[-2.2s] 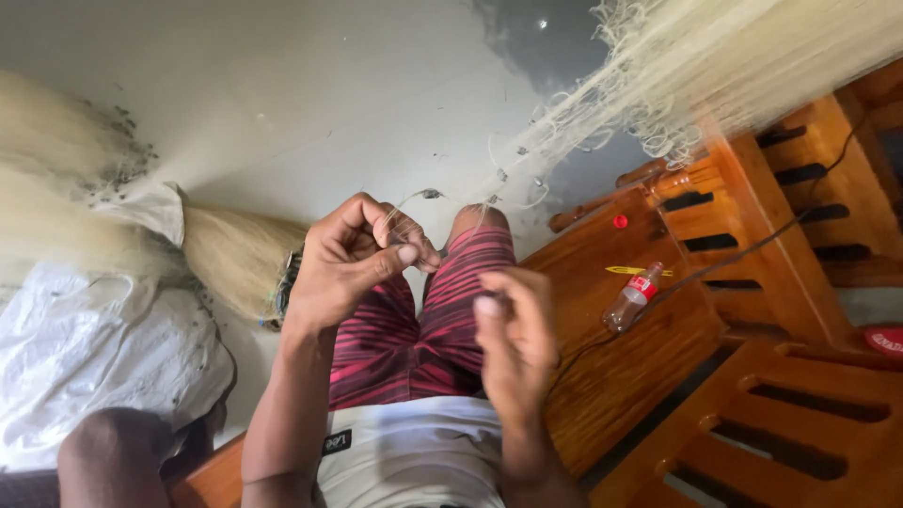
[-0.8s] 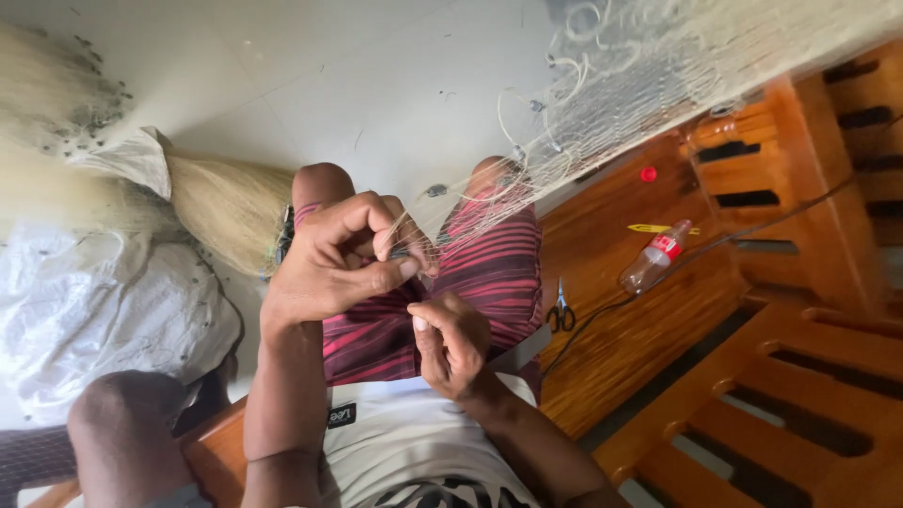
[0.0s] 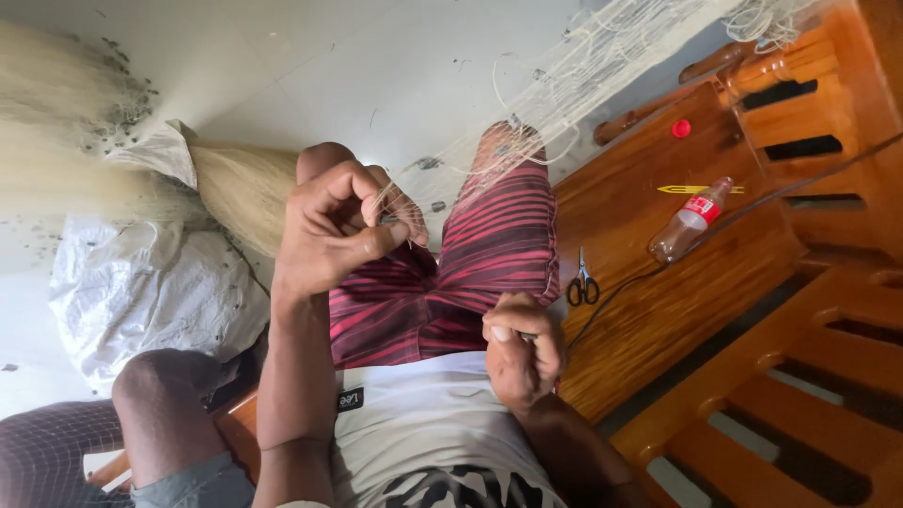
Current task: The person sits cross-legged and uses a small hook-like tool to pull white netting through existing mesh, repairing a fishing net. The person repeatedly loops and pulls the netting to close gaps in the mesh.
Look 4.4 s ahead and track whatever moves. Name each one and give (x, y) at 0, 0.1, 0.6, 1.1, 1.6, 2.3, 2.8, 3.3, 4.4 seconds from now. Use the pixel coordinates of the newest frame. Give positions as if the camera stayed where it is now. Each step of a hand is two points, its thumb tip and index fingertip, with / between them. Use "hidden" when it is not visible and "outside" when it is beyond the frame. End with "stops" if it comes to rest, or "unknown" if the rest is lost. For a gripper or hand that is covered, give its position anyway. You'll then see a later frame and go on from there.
white fishing net with lead weights: (593, 63) (596, 67) (530, 78) (642, 52) outside outside outside outside outside
black netting needle: hidden hidden (519, 270) hidden hidden (400, 234) (400, 243) (402, 248) (432, 239)
left hand: (408, 234)/(369, 231) (413, 234)/(373, 231) (384, 220)/(341, 208) (407, 261)/(342, 234) (372, 232)/(304, 223) (347, 216)/(293, 215) (361, 226)/(307, 220) (372, 233)/(318, 223) (364, 217)/(312, 216)
right hand: (502, 325)/(481, 320) (498, 326)/(481, 322) (493, 270)/(484, 265) (455, 382)/(443, 365) (399, 355)/(372, 303) (417, 240)/(406, 219) (411, 248)/(421, 246) (424, 250)/(434, 245) (432, 252)/(423, 222)

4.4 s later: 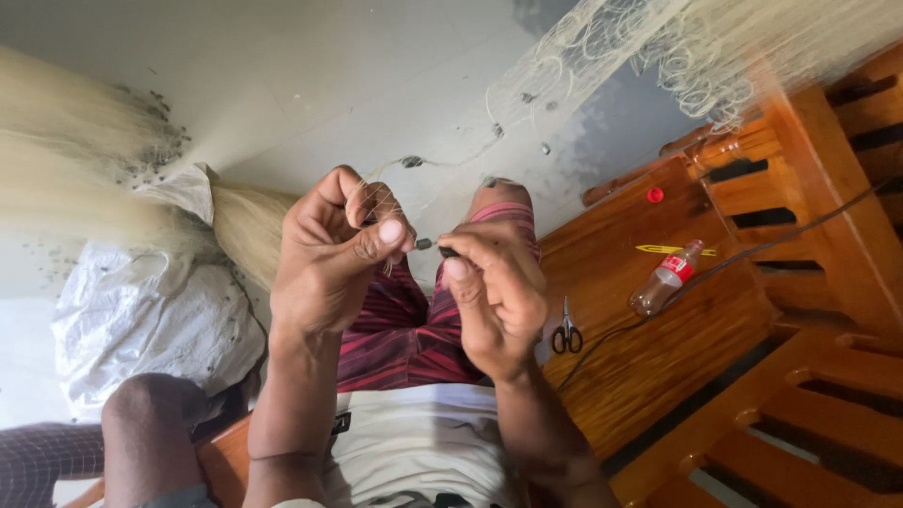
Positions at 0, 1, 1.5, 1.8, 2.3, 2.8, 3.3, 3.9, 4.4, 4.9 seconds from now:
white fishing net with lead weights: (656, 40) (646, 48) (628, 52) (621, 54) (611, 59) (608, 61) (619, 64) (624, 66) (646, 73) (655, 61)
black netting needle: (449, 253) (420, 243) (411, 240) (410, 242) (408, 238) (434, 250) (430, 240) (423, 247) (420, 234) (559, 270)
right hand: (448, 263)/(442, 239) (424, 255)/(415, 229) (414, 251)/(410, 223) (414, 256)/(409, 228) (412, 253)/(407, 225) (433, 260)/(436, 232) (430, 257)/(428, 222) (431, 259)/(424, 240) (408, 241)/(410, 218) (534, 272)/(533, 244)

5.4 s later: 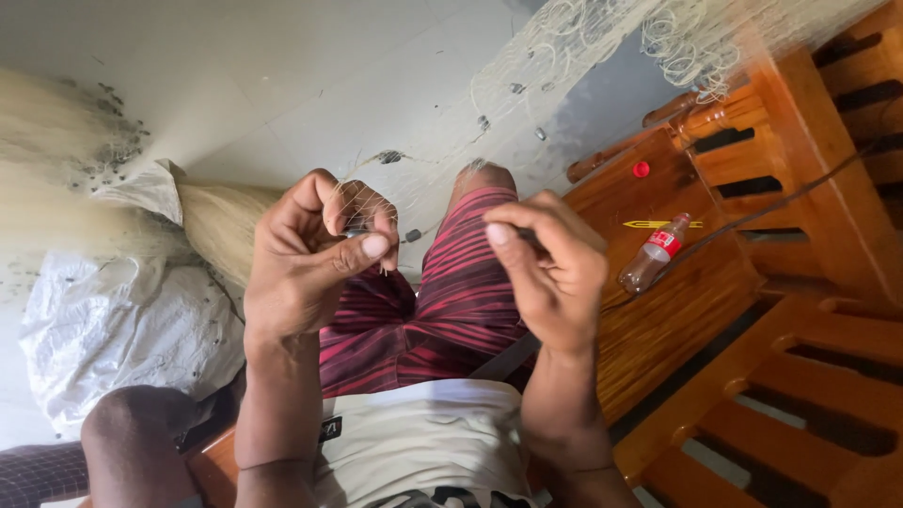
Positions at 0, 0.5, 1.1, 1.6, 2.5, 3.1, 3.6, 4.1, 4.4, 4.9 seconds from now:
white fishing net with lead weights: (635, 31) (604, 77) (611, 118) (538, 92) outside outside outside outside outside outside
black netting needle: hidden hidden hidden hidden (440, 250) (436, 254) (482, 239) (440, 234) (417, 232) (392, 244)
left hand: (380, 246)/(329, 233) (401, 260)/(357, 245) (399, 268)/(368, 259) (365, 251)/(335, 236) (359, 204)/(322, 195) (383, 209)/(333, 186) (380, 216)/(333, 188) (357, 233)/(323, 203) (359, 243)/(322, 207) (367, 245)/(328, 214)
right hand: (486, 231)/(483, 216) (464, 313)/(459, 300) (419, 334)/(412, 322) (511, 393)/(505, 417) (383, 248)/(394, 208) (401, 220)/(401, 228) (420, 225)/(432, 224) (420, 239)/(396, 225) (397, 238)/(375, 228) (397, 245)/(382, 233)

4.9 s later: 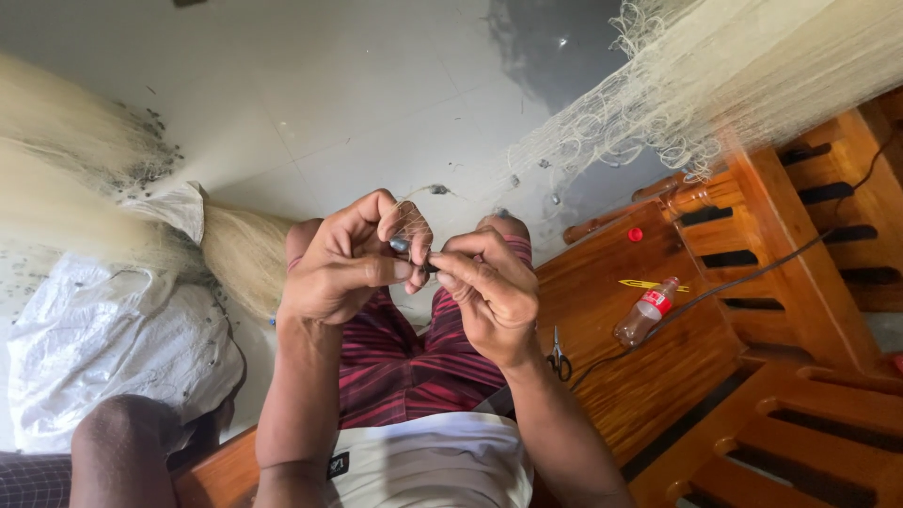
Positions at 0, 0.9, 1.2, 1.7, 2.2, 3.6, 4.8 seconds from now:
white fishing net with lead weights: (691, 87) (711, 74) (710, 75) (708, 69) (715, 68) (705, 71) (701, 77)
black netting needle: (437, 267) (440, 284) (431, 286) (578, 344) (733, 312) (467, 227) (644, 261)
left hand: (413, 266)/(382, 235) (431, 273)/(405, 246) (433, 265)/(407, 243) (419, 250)/(393, 229) (418, 265)/(378, 231) (406, 230)/(367, 233) (424, 255)/(384, 237)
right hand: (442, 268)/(430, 256) (451, 299)/(465, 285) (417, 284)/(426, 266) (587, 358)/(590, 336) (745, 327)/(754, 295) (452, 232)/(431, 222) (638, 271)/(629, 268)

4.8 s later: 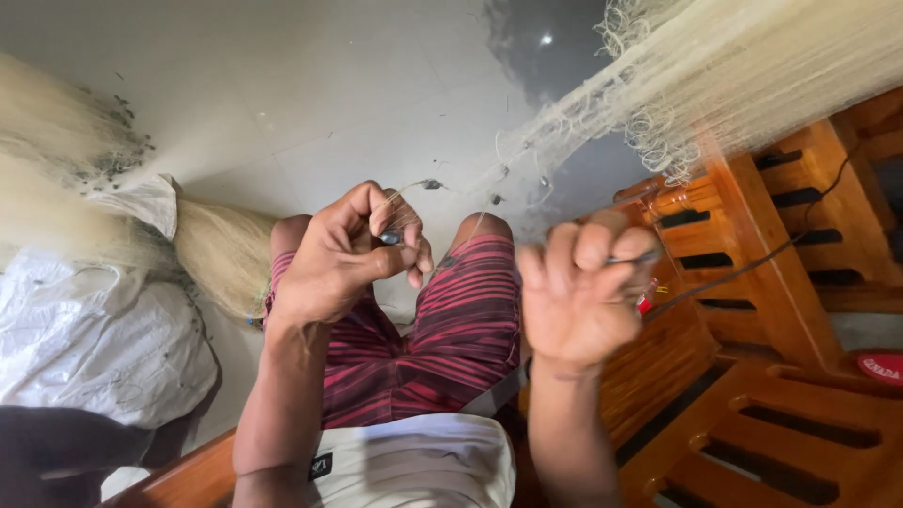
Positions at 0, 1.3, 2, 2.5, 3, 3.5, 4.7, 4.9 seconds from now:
white fishing net with lead weights: (684, 85) (670, 81) (664, 85) (688, 92) (703, 98) (708, 99) (700, 102) (698, 102)
black netting needle: (628, 260) (535, 231) (532, 230) (545, 253) (542, 271) (522, 288) (514, 333) (530, 337)
left hand: (413, 251)/(373, 232) (413, 272)/(375, 250) (415, 276)/(374, 258) (411, 258)/(385, 235) (409, 249)/(416, 230) (407, 232)/(411, 214) (405, 262)/(411, 243) (410, 272)/(420, 247)
right hand: (622, 270)/(613, 267) (512, 245)/(500, 249) (509, 245)/(496, 248) (519, 268)/(506, 270) (518, 284)/(503, 282) (497, 298)/(483, 294) (487, 347)/(476, 333) (503, 351)/(490, 336)

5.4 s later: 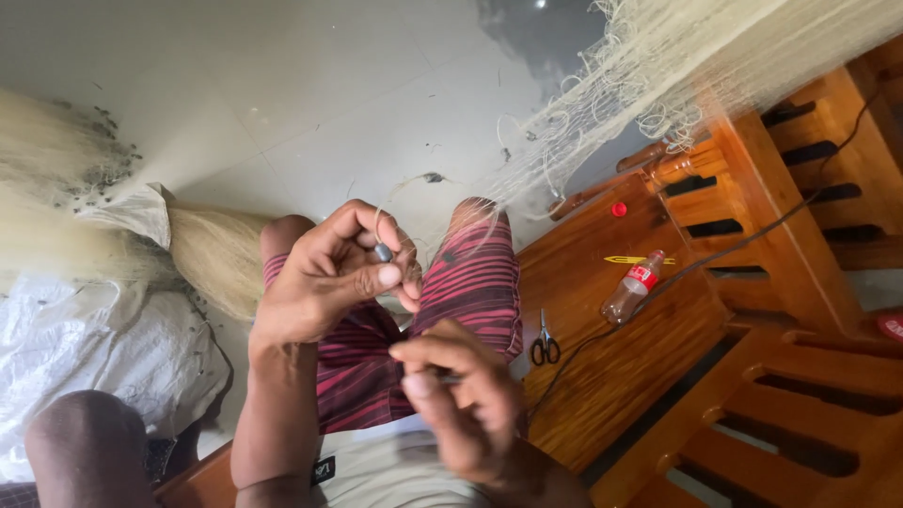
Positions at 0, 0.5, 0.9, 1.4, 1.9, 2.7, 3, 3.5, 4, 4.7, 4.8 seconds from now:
white fishing net with lead weights: (677, 68) (682, 70) (671, 60) (674, 70) (678, 66) (643, 54) (649, 59) (645, 55) (663, 60) (652, 58) (646, 58)
black netting needle: (444, 375) hidden hidden hidden hidden (403, 264) (397, 279) (355, 351) hidden hidden hidden
left hand: (396, 272)/(397, 246) (391, 301)/(388, 267) (382, 264)/(372, 233) (381, 286)/(363, 256) (382, 262)/(372, 262) (364, 254)/(364, 256) (380, 257)/(380, 255) (355, 251)/(351, 250) (342, 272)/(342, 258) (374, 269)/(345, 250) (374, 271)/(348, 249)
right hand: (412, 382)/(396, 350) (349, 361)/(356, 311) (400, 384)/(387, 353) outside unknown

